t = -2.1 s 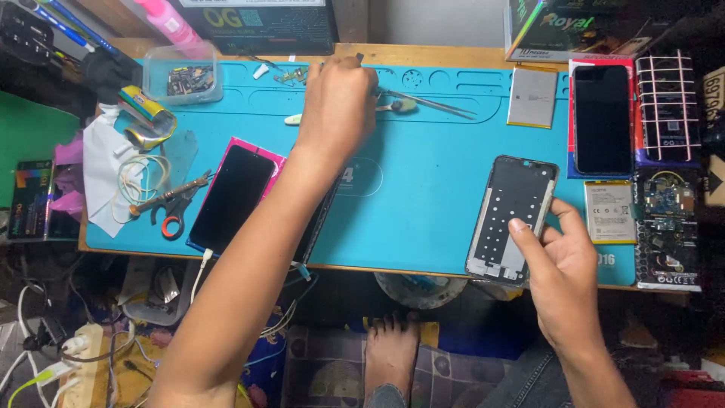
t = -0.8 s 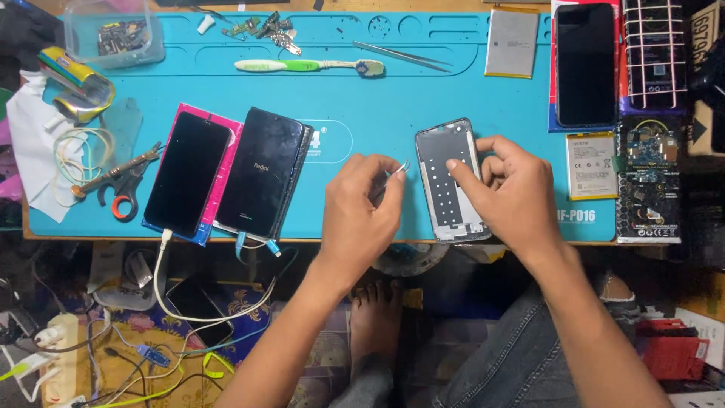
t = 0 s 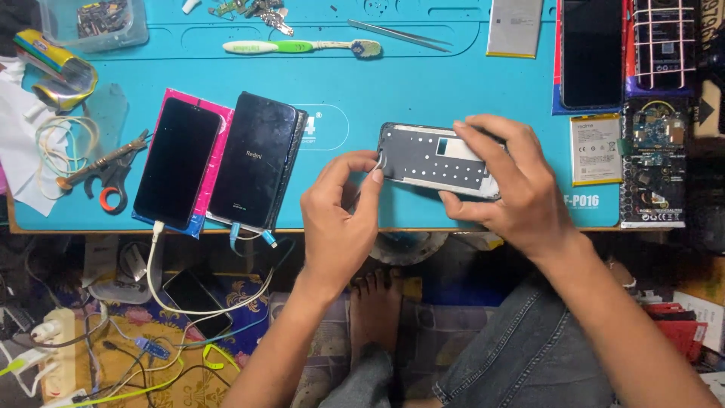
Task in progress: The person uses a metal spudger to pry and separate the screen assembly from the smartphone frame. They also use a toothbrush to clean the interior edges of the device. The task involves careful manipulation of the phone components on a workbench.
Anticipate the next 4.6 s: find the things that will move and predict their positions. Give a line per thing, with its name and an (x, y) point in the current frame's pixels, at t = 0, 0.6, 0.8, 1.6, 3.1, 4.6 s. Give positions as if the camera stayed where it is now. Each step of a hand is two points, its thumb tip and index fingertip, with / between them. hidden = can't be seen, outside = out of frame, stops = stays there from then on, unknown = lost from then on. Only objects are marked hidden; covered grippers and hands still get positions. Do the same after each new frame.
curved-tip metal tweezers: (368, 178) (355, 193) (357, 197) (353, 195) (352, 190) (363, 185)
left hand: (374, 174)/(378, 174) (365, 185)/(366, 194) (367, 187)/(367, 198) (362, 183)/(363, 198) (365, 178)/(360, 195) (366, 181)/(360, 189)
right hand: (442, 183)/(463, 126) (447, 197)/(443, 160) (448, 197)/(441, 161) (445, 199)/(441, 162) (443, 186)/(441, 155) (440, 170)/(439, 149)

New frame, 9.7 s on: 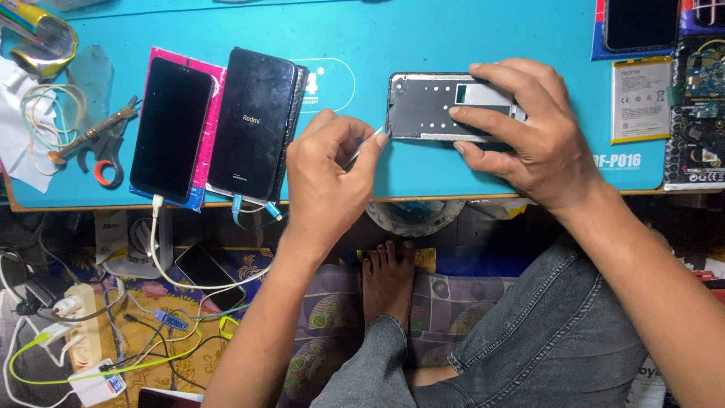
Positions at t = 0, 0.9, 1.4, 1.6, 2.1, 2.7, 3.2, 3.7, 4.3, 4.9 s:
black and silver smartphone frame: (454, 108) (457, 112) (459, 109) (458, 109) (457, 111) (437, 159) (434, 158) (448, 127) stops
curved-tip metal tweezers: (364, 148) (363, 151) (368, 146) (367, 146) (365, 146) (360, 138) (365, 138) (360, 126) stops
left hand: (379, 134)/(371, 153) (377, 138)/(371, 154) (380, 134)/(375, 149) (379, 134)/(374, 149) (378, 131)/(372, 149) (367, 131)/(369, 141) (375, 127)/(372, 145) (369, 117)/(365, 129) (371, 112)/(369, 129) (372, 118)/(366, 138)
right hand: (459, 136)/(457, 111) (455, 148)/(459, 118) (459, 145)/(461, 115) (458, 145)/(460, 115) (450, 141)/(465, 108) (434, 146)/(445, 122) (433, 145)/(447, 127) (450, 116)/(447, 66) (449, 120)/(445, 72) (448, 119)/(450, 83)

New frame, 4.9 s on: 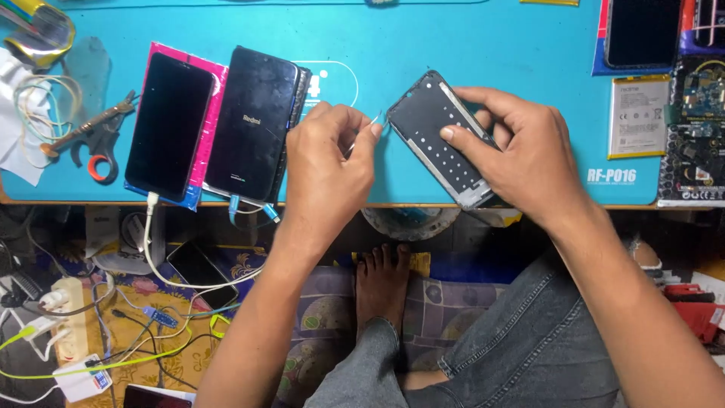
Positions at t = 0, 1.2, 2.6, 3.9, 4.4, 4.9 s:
curved-tip metal tweezers: (362, 135) (370, 129) (366, 144) (382, 108) (383, 130) (388, 145)
left hand: (373, 125)/(366, 145) (376, 127)/(372, 139) (375, 134)/(375, 143) (384, 110)/(380, 127) (386, 125)/(384, 139) (391, 141)/(388, 152)
right hand: (448, 129)/(451, 94) (442, 143)/(458, 125) (441, 114)/(461, 98) (438, 116)/(460, 109) stops

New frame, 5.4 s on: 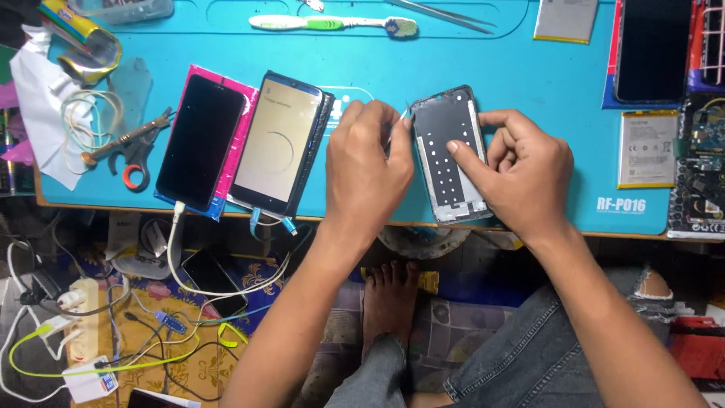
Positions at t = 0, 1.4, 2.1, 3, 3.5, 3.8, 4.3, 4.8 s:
curved-tip metal tweezers: (401, 120) (429, 123) (432, 94) (434, 96) (433, 91) (430, 83) (431, 83) (424, 91)
left hand: (399, 122)/(395, 132) (423, 127)/(418, 140) (426, 96)/(422, 106) (428, 96)/(421, 116) (429, 93)/(419, 112) (434, 81)/(417, 106) (434, 82)/(417, 105) (430, 90)/(413, 118)
right hand: (455, 143)/(477, 133) (470, 140)/(498, 82) stops

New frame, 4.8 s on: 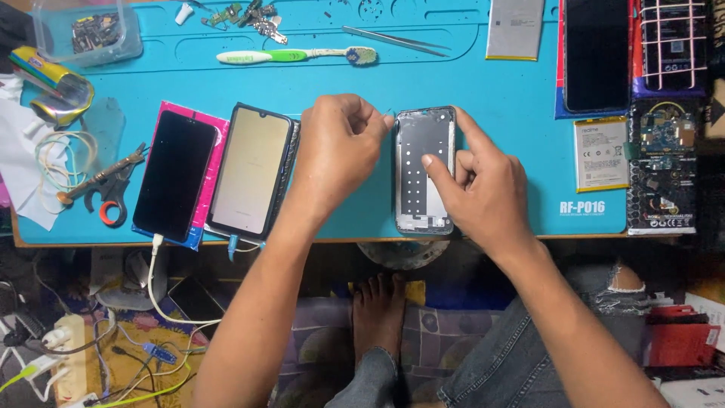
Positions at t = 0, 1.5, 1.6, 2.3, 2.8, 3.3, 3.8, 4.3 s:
curved-tip metal tweezers: (385, 116) (221, 234) (226, 235) (234, 240) (224, 243) (217, 244) (192, 244) (202, 241)
left hand: (390, 114)/(376, 141) (221, 241)/(222, 238) (224, 241)/(225, 236) (235, 247)/(235, 246) (225, 248)/(227, 241) (218, 249)/(219, 242) (193, 251)/(196, 248) (202, 249)/(204, 245)

